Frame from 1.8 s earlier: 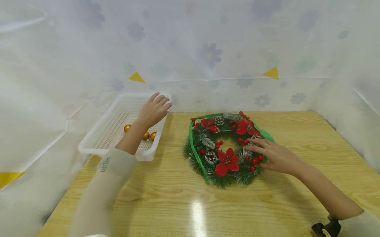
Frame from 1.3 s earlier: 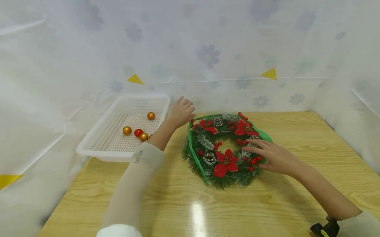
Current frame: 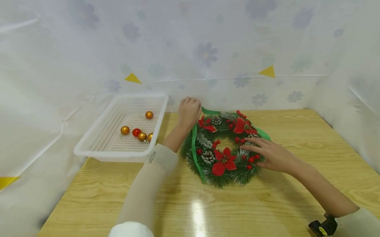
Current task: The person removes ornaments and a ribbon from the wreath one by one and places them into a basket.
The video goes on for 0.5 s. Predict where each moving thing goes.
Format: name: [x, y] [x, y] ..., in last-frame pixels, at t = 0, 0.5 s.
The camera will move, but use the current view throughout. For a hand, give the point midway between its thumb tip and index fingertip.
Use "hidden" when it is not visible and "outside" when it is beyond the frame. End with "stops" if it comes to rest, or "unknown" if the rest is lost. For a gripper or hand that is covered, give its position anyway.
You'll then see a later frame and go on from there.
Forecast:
green ribbon: [209, 112] [213, 99]
left hand: [201, 102] [206, 93]

